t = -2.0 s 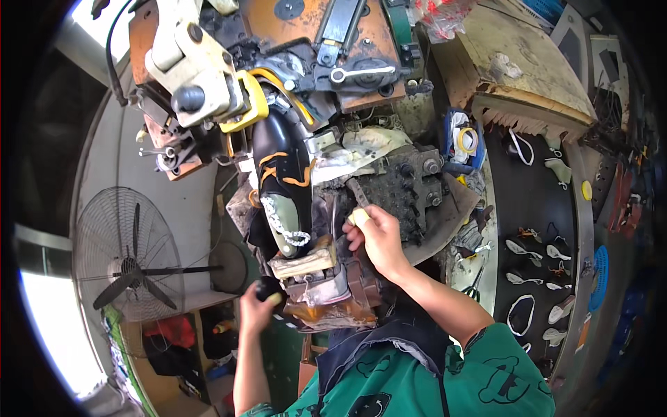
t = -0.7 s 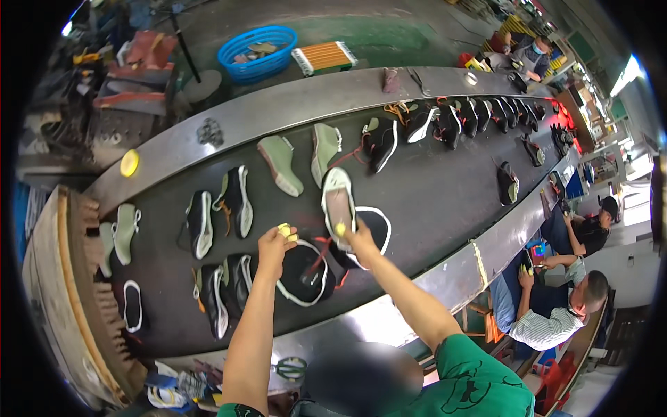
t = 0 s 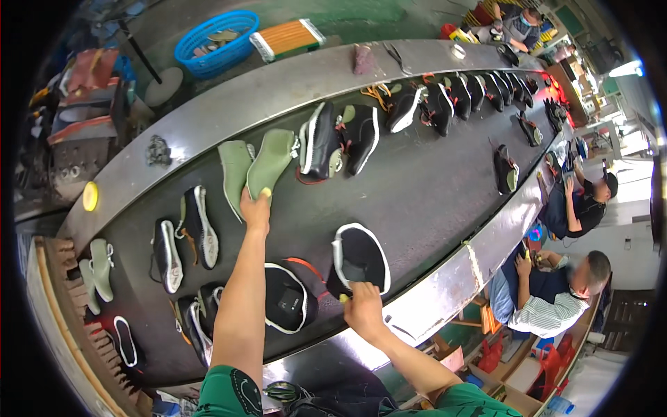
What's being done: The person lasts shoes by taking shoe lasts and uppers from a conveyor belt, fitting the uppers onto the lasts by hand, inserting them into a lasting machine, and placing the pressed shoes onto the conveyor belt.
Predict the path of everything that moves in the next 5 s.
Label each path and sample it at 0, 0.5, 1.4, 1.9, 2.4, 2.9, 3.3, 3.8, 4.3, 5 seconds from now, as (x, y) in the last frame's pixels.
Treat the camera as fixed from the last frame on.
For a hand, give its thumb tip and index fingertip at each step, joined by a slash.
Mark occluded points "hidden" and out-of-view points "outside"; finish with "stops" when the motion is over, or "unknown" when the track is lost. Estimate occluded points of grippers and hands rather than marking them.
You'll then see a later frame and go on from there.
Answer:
black upper with red laces: (360, 261) (275, 355) outside outside outside outside outside outside outside hidden
green shoe last: (270, 163) (315, 367) outside outside outside outside outside outside outside hidden
left hand: (265, 190)/(256, 180) (246, 369)/(239, 346) outside outside outside outside outside outside outside outside
right hand: (349, 298)/(349, 287) (324, 306)/(312, 305) outside outside outside outside outside outside outside outside

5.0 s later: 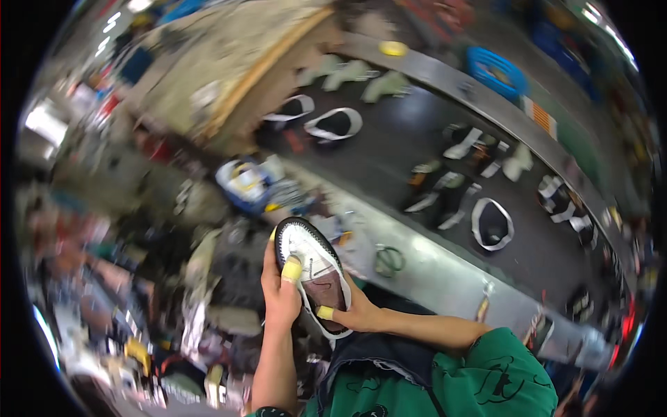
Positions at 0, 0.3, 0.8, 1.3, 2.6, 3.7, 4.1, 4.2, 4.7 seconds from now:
black shoe with orange laces: (313, 276) (452, 235) (547, 180) (552, 183) stops
black shoe with red laces: (456, 205) (456, 205) (456, 205) (456, 205) (530, 205) (535, 174) stops
black shoe with orange laces: (427, 190) (427, 190) (427, 190) (427, 190) (427, 190) (453, 195) (488, 195) (492, 192) (480, 176)
black upper with red laces: (492, 224) (492, 224) (497, 224) (501, 241) (510, 252) stops
green shoe last: (518, 162) (518, 162) (518, 162) (528, 160) (409, 259) (403, 268) (401, 269) (401, 267) (401, 273)
left hand: (293, 259)/(284, 235) (454, 200)/(452, 191) (541, 175)/(537, 166) (519, 170)/(516, 165) (392, 264)/(392, 253) (384, 278)/(381, 265) (382, 281)/(379, 267) (381, 280)/(380, 267) (380, 287)/(376, 274)
right hand: (323, 313)/(323, 269) (445, 260)/(455, 234) (502, 246)/(506, 239) (496, 266)/(495, 264) (533, 225)/(514, 209) (443, 196)/(456, 202) (495, 200)/(474, 191) (500, 200)/(476, 188) (485, 180)/(466, 175)

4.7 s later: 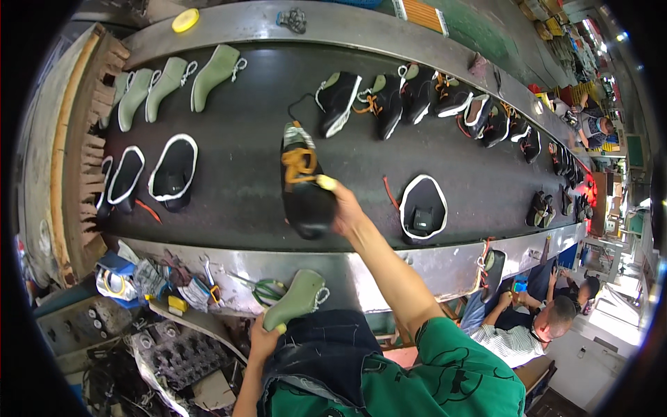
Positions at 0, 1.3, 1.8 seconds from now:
black shoe with orange laces: (306, 182) (304, 96) (304, 96)
black upper with red laces: (423, 208) (353, 304) (243, 327)
green shoe last: (295, 299) (269, 244) hidden
left hand: (281, 327)/(271, 312) (250, 275)/(247, 263) (195, 348)/(200, 334)
right hand: (321, 176)/(295, 176) (367, 286)/(365, 281) (295, 288)/(282, 289)

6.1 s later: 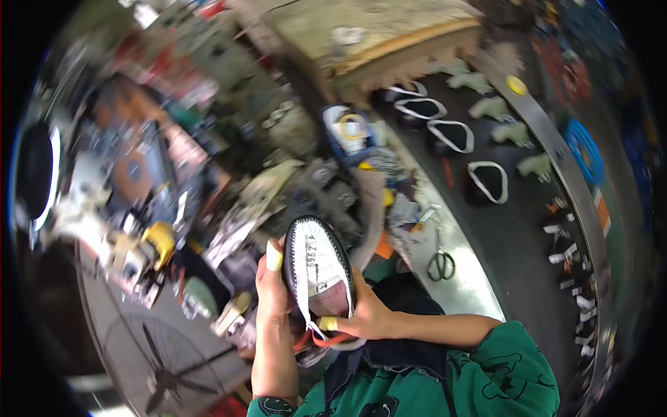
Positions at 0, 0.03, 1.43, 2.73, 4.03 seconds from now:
black upper with red laces: (318, 279) (333, 269) (561, 224) stops
black upper with red laces: (487, 182) (487, 182) (500, 191) (425, 200) (199, 264)
green shoe last: (535, 166) (535, 166) (541, 154) (460, 232) (200, 307)
left hand: (271, 242)/(303, 236) (292, 227)/(322, 225) (520, 158)/(517, 143) (387, 166)/(390, 164) (203, 265)/(212, 261)
right hand: (325, 327)/(333, 264) (335, 314)/(351, 253) (463, 212)/(462, 207) (450, 234)/(445, 227) (234, 242)/(232, 249)

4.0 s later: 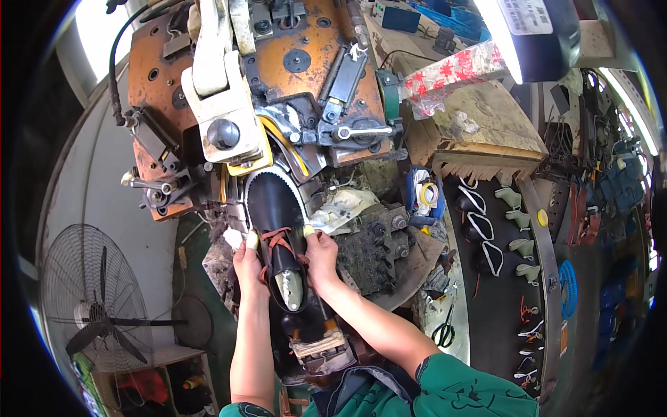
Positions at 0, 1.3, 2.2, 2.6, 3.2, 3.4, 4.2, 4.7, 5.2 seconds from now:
black upper with red laces: hidden hidden (397, 352) (486, 276) (534, 300) stops
black upper with red laces: (489, 257) (489, 257) (489, 257) (489, 257) (489, 257) (496, 251) (479, 314) (501, 294) (469, 272)
green shoe last: (527, 273) (527, 273) (527, 273) (527, 273) (527, 273) (527, 273) (496, 246) (504, 270) (495, 299)
flat metal tool: hidden (348, 263) (392, 271) hidden hidden hidden hidden hidden hidden
left hand: (251, 232)/(258, 232) (292, 321)/(292, 314) (296, 306)/(319, 285) (491, 250)/(485, 248) (524, 284)/(525, 280) (524, 265)/(524, 259) (478, 240)/(486, 228) (481, 264)/(482, 255) (465, 235)/(460, 238)
right hand: (309, 227)/(302, 233) (357, 251)/(350, 258) (400, 379)/(358, 341) (458, 302)/(471, 277) (487, 309)/(488, 307) (491, 266)/(498, 260) (472, 319)/(473, 314) (514, 302)/(511, 301) (474, 299)/(473, 293)

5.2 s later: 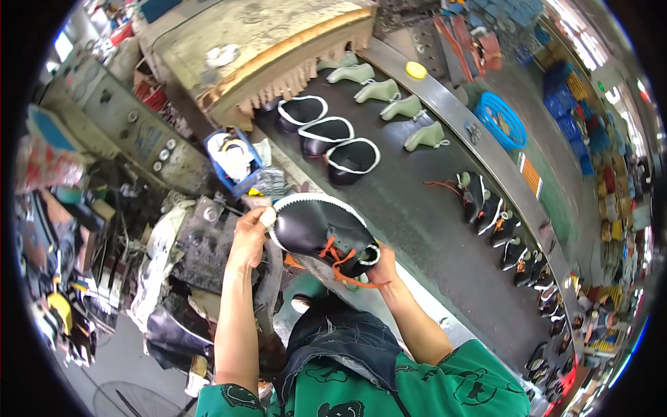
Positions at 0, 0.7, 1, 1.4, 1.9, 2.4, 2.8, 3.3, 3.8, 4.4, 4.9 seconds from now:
black upper with red laces: hidden hidden hidden hidden hidden hidden hidden hidden (192, 394) (423, 202) hidden
black upper with red laces: (321, 234) (186, 328) (148, 347) (136, 334) (131, 338) (134, 335) (137, 340) (137, 340) (137, 340) hidden hidden
green shoe last: hidden hidden hidden hidden hidden hidden hidden hidden (254, 416) (406, 198) hidden
green shoe last: (368, 253) (207, 376) (165, 387) (149, 375) (137, 380) (141, 376) (138, 377) (138, 377) (138, 377) hidden hidden
left hand: (270, 211)/(277, 211) (132, 299)/(144, 295) (129, 345)/(133, 330) (139, 337)/(145, 328) (137, 338)/(143, 328) (154, 344)/(159, 335) (247, 350)/(247, 342) (239, 400)/(227, 394) (152, 382)/(137, 376) (116, 336)/(115, 343) (125, 359)/(121, 360)
right hand: (368, 242)/(361, 237) (215, 295)/(221, 299) (169, 314)/(171, 316) (158, 312)/(160, 316) (154, 318)/(156, 322) (168, 310)/(171, 318) (194, 312)/(197, 318) (197, 334)/(202, 339) (251, 412)/(217, 380) (413, 202)/(424, 205) (359, 220)/(358, 217)

